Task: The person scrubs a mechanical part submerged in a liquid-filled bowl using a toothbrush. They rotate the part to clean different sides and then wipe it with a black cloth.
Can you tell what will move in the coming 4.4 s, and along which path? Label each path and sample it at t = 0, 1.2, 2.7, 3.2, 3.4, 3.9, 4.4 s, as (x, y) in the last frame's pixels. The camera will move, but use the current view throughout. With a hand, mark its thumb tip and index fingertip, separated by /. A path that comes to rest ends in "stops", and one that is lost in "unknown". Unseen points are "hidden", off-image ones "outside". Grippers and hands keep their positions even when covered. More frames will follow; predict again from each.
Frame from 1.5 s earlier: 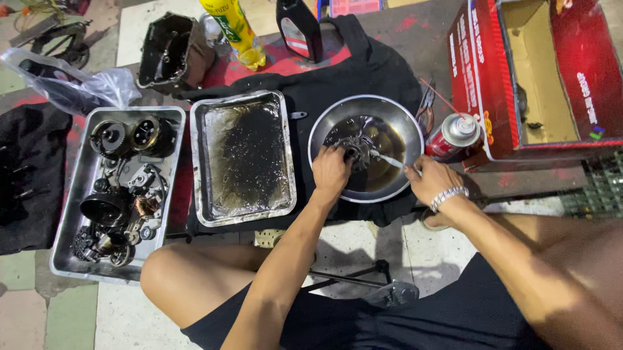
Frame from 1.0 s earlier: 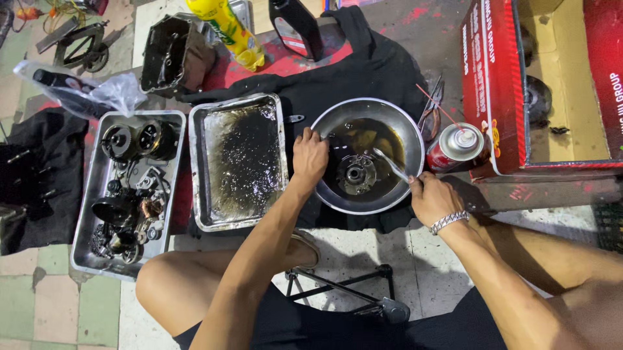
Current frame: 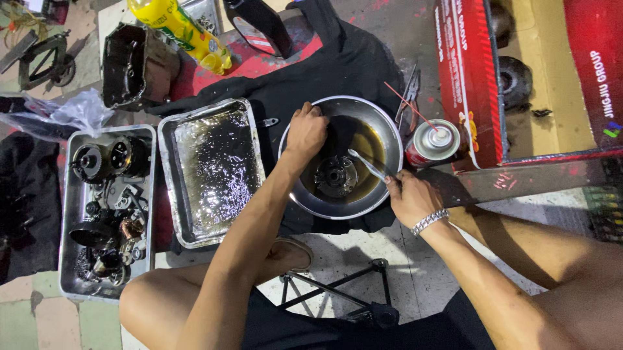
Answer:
round metal clutch plate: (335, 176) (335, 176) (335, 176) (335, 176) (335, 176) (324, 209) (326, 207)
white toothbrush: (371, 167) (371, 171) (373, 169) (390, 166) (380, 173) (362, 195) (371, 191)
toothed metal gear: hidden (306, 114) (98, 181) stops
left hand: (323, 126)/(324, 123) (319, 126)/(319, 118) (239, 212)/(238, 200) (213, 182)/(214, 175) (203, 183)/(204, 175) (310, 231)/(308, 224) (300, 238)/(299, 230)
right hand: (388, 178)/(396, 180) (387, 181)/(395, 181) (389, 176)/(406, 186) (405, 181)/(421, 192) (392, 185)/(406, 193) (380, 211)/(393, 220) (385, 206)/(399, 209)

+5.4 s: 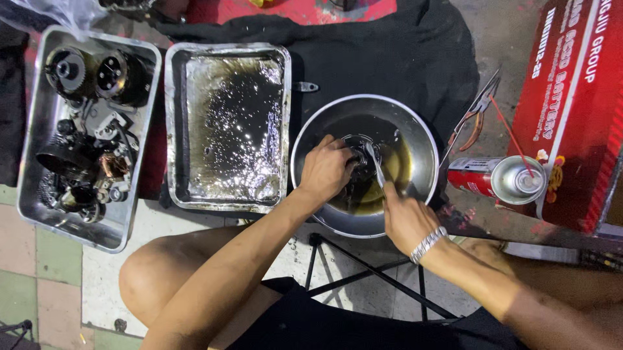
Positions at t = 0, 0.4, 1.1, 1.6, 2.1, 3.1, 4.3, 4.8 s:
white toothbrush: (378, 170) (374, 167) (369, 177) (368, 160) (364, 164) (364, 167) (382, 183) (386, 179)
left hand: (353, 165)/(351, 158) (352, 167)/(351, 157) (352, 166)/(351, 155) (351, 167)/(347, 158) (366, 187)/(359, 182) (360, 201)/(349, 190) (351, 167)/(345, 154) (353, 166)/(351, 150)
right hand: (387, 205)/(389, 193) (382, 212)/(379, 190) (378, 214)/(375, 194) (379, 200)/(377, 179) (366, 204)/(376, 177) (369, 170)/(378, 130) (368, 171)/(364, 137) (393, 201)/(384, 170)

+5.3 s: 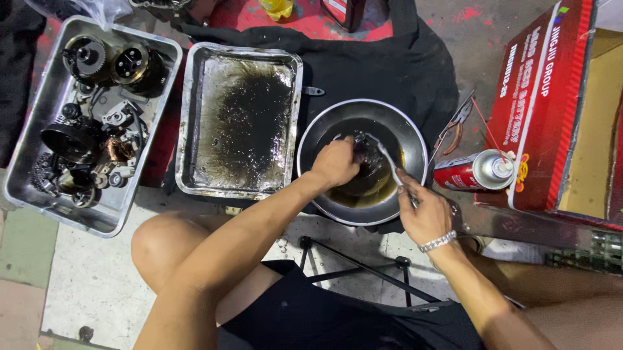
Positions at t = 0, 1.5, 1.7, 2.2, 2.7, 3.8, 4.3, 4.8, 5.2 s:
white toothbrush: (391, 165) (370, 164) (367, 161) (374, 149) (369, 148) (368, 159) (367, 157) (378, 155) (373, 169)
left hand: (356, 159)/(350, 149) (340, 159)/(337, 144) (340, 160)/(334, 147) (345, 159)/(339, 147) (345, 157)/(342, 148) (341, 152)/(337, 140) stops
right hand: (402, 189)/(400, 171) (380, 192)/(374, 169) (375, 187)/(370, 166) (378, 178)/(374, 158) (374, 177)/(370, 155) (382, 189)/(374, 164) (377, 180)/(370, 160) (394, 176)/(381, 160) (383, 184)/(376, 171)

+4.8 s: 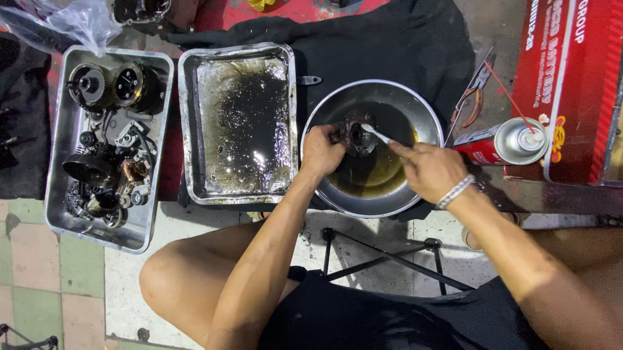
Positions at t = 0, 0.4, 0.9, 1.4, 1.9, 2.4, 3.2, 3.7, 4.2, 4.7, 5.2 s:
white toothbrush: (386, 139) (382, 156) (375, 141) (374, 153) (388, 156) (382, 148) (364, 140) (369, 141) (384, 136) (376, 147) (387, 137)
left hand: (346, 141)/(340, 128) (344, 142)/(340, 127) (346, 141)/(343, 127) (345, 141)/(343, 125) (346, 139)/(339, 129) (347, 140)/(340, 130) (353, 144)/(346, 135) (353, 144)/(347, 132) (353, 145)/(348, 133) stops
right hand: (406, 160)/(390, 144) (395, 171)/(385, 157) (394, 170)/(387, 152) (385, 171)/(380, 161) (395, 187)/(390, 159) (373, 190)/(384, 159) (367, 177)/(368, 148) (375, 176)/(372, 148) (382, 172)/(384, 143) (374, 183)/(378, 155) (381, 173)/(387, 143)

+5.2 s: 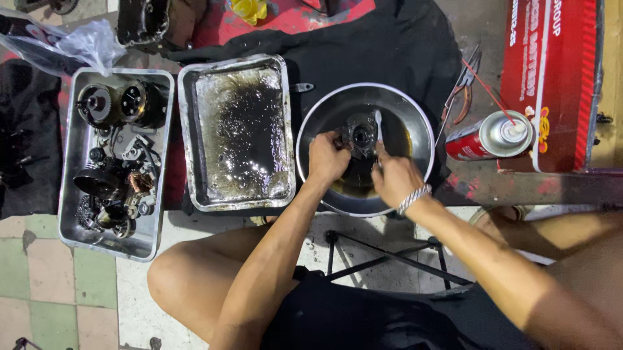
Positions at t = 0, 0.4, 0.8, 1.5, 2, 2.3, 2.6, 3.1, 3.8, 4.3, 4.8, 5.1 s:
white toothbrush: (380, 136) (380, 143) (374, 175) (380, 166) (366, 163) (357, 172) (359, 152) (359, 148) (372, 144) (376, 156) (381, 167) (375, 166)
right hand: (375, 171)/(380, 143) (372, 182)/(383, 153) (373, 210)/(380, 188) (374, 200)/(382, 171) (365, 202)/(368, 170) (362, 211)/(364, 180) (364, 193)/(362, 164) (364, 181)/(362, 150) (382, 181)/(378, 150) (382, 175)/(375, 154) (383, 171)/(374, 160) (373, 170)/(366, 157)

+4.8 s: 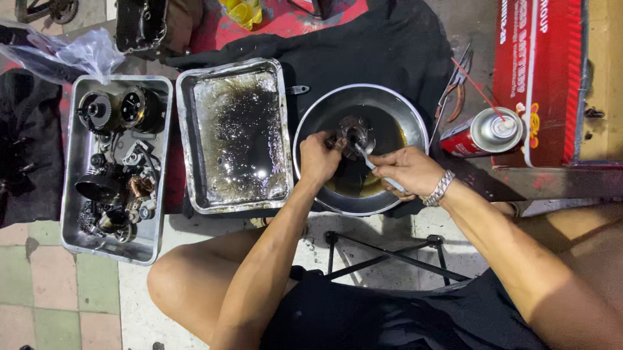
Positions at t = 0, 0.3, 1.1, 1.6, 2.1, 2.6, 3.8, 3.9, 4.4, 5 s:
round metal clutch plate: (354, 137) (356, 139) (361, 140) (359, 139) (365, 149) (362, 145) (361, 142) (358, 140) (346, 143) (347, 146)
white toothbrush: (376, 169) (370, 168) (370, 158) (362, 162) (384, 165) (384, 157) (359, 149) (356, 149) (376, 145) (376, 145)
thin metal tweezers: (438, 120) (438, 120) (438, 120) (438, 120) (438, 120) (438, 120) (438, 120) (438, 120) (437, 129) (441, 159)
left hand: (344, 140)/(337, 134) (343, 143)/(338, 139) (347, 142)/(340, 138) (347, 144)/(339, 143) (349, 150)/(342, 144) (347, 148)/(341, 143) (347, 143)/(340, 144) (345, 144)/(339, 144) (335, 141)/(327, 141) (334, 149)/(326, 142)
right hand: (377, 173)/(369, 162) (367, 172)/(361, 160) (381, 185)/(372, 163) (366, 184)/(365, 173) (404, 183)/(387, 167) (401, 177)/(383, 154) (362, 180)/(360, 157) (365, 180)/(362, 157) (428, 167)/(427, 155) (440, 187)/(448, 184)

